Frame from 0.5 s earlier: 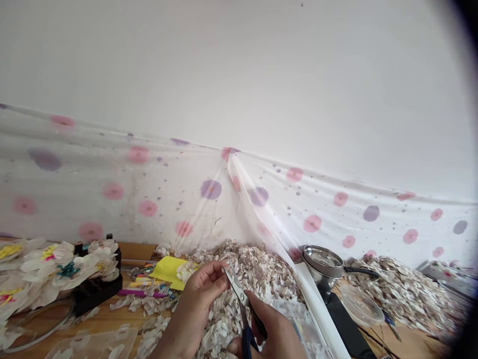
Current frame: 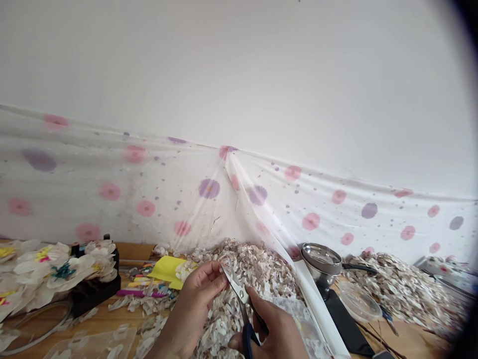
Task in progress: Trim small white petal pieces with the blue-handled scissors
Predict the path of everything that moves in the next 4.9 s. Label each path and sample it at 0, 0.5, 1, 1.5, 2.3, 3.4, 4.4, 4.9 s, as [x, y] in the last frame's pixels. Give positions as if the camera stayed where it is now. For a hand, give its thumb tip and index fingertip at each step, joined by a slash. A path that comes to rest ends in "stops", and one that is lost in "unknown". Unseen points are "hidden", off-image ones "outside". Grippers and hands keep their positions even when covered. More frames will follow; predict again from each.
blue-handled scissors: [246, 309] [247, 308] [247, 309] [248, 311] [247, 313] [263, 306] [268, 310] [271, 309]
small white petal piece: [226, 268] [225, 269] [225, 269] [225, 270] [222, 266] [224, 268] [250, 299] [252, 290]
left hand: [233, 273]/[229, 271] [233, 274]/[229, 271] [232, 272]/[229, 271] [229, 269]/[228, 274] [224, 265]/[223, 275] [226, 268]/[222, 278] [242, 294]/[252, 302] [245, 285]/[249, 287]
right hand: [237, 339]/[240, 290] [234, 337]/[240, 288] [236, 339]/[240, 294] [239, 339]/[239, 298] [239, 344]/[237, 302] [244, 324]/[254, 316] [246, 321]/[254, 306] [260, 337]/[260, 313]

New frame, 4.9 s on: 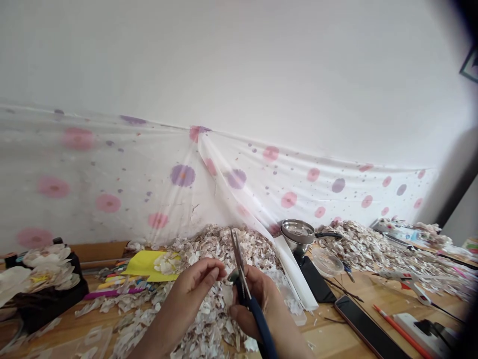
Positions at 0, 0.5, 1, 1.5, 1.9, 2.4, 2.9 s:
blue-handled scissors: [244, 287] [245, 289] [259, 278] [252, 282] [222, 296] stops
small white petal piece: [229, 271] [227, 282] [231, 300] [222, 274] [199, 255] stops
left hand: [220, 268]/[225, 270] [226, 280]/[224, 272] [229, 310]/[232, 293] [222, 275]/[220, 278] [197, 253]/[194, 250] [204, 258]/[203, 253] [204, 258]/[201, 253]
right hand: [233, 315]/[233, 293] [236, 314]/[237, 297] [240, 285]/[246, 279] [232, 288]/[240, 274] [209, 321]/[212, 286] [207, 317]/[208, 284] [205, 320]/[204, 291]

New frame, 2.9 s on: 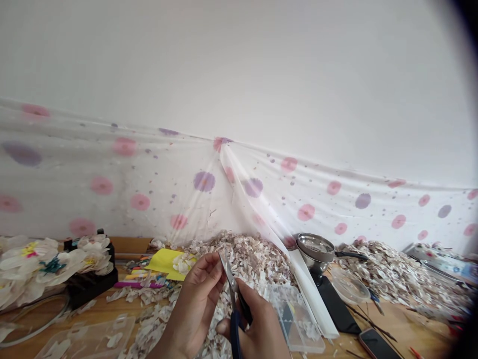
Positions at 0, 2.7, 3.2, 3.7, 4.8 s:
blue-handled scissors: [235, 301] [249, 308] [247, 304] [250, 295] [262, 290]
small white petal piece: [223, 259] [219, 261] [219, 259] [225, 267] [244, 287]
left hand: [226, 262]/[222, 257] [221, 267]/[219, 258] [221, 262]/[220, 263] [226, 265]/[224, 264] [244, 282]/[239, 266]
right hand: [223, 323]/[221, 294] [239, 336]/[244, 322] [233, 336]/[242, 329] [234, 315]/[235, 300] [243, 292]/[249, 283]

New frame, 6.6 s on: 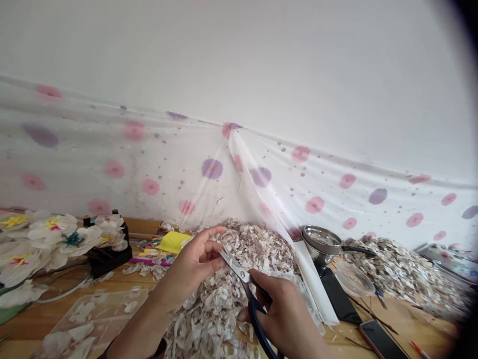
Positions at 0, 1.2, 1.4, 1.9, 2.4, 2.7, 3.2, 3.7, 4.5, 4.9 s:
blue-handled scissors: [249, 288] [274, 275] [268, 276] [264, 277] [256, 280] [245, 288] [244, 286] [244, 285] [244, 284] [246, 281]
small white petal piece: [225, 256] [251, 270] [249, 274] [249, 274] [233, 254] [227, 248] [227, 249] stops
left hand: [231, 256]/[224, 230] [246, 260]/[247, 251] [252, 269]/[253, 260] [256, 273]/[257, 276] [236, 249]/[233, 252] [229, 247]/[228, 249] [230, 251]/[229, 255] [231, 249]/[232, 254] stops
right hand: [244, 314]/[256, 306] [253, 273]/[259, 271] [256, 274]/[254, 274] [255, 275]/[253, 278] [242, 292]/[253, 286] [238, 306]/[245, 297] [232, 307]/[239, 296] [236, 300]/[237, 292] [234, 297]/[234, 287] [234, 290]/[240, 290]

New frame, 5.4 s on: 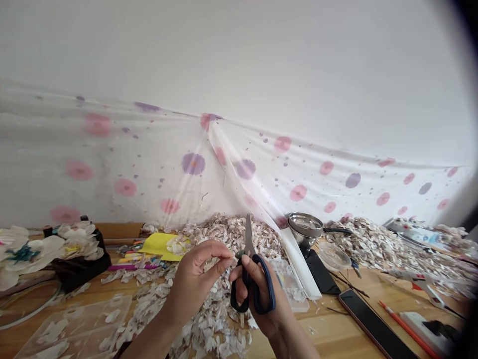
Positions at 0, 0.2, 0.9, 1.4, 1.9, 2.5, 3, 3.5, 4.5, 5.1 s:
blue-handled scissors: [250, 263] [255, 261] [261, 261] [263, 260] [264, 258] [264, 256] [261, 259] [255, 261] [228, 279] [229, 279]
small white petal piece: [235, 260] [239, 269] [238, 264] [239, 272] [240, 267] [239, 264] [238, 265] [233, 261] [208, 246] [209, 246]
left hand: [230, 257]/[231, 260] [238, 269]/[241, 273] [239, 268]/[234, 269] [241, 275]/[232, 279] [242, 272]/[240, 277] [242, 275]/[240, 279] [243, 269]/[237, 271] [234, 260]/[229, 259] [212, 245]/[209, 243] [213, 249]/[208, 247]
right hand: [242, 254]/[242, 270] [242, 256]/[246, 265] [241, 264]/[251, 252] [244, 260]/[253, 250] [244, 257]/[253, 250] [246, 256]/[252, 249] [241, 261]/[249, 248] [237, 268]/[246, 252] [222, 305]/[226, 292] [221, 307]/[225, 298]

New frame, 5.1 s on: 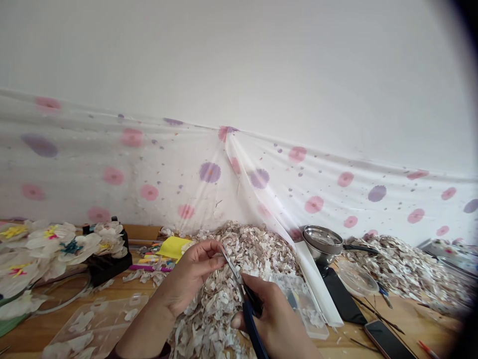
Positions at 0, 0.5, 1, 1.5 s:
blue-handled scissors: [243, 290] [243, 290] [254, 281] [254, 282]
left hand: [229, 258]/[224, 255] [228, 258]/[225, 256] [228, 252]/[227, 251] [225, 251]/[223, 245]
right hand: [235, 320]/[239, 310] [235, 317]/[236, 308] [239, 296]/[242, 292] [238, 293]/[249, 295]

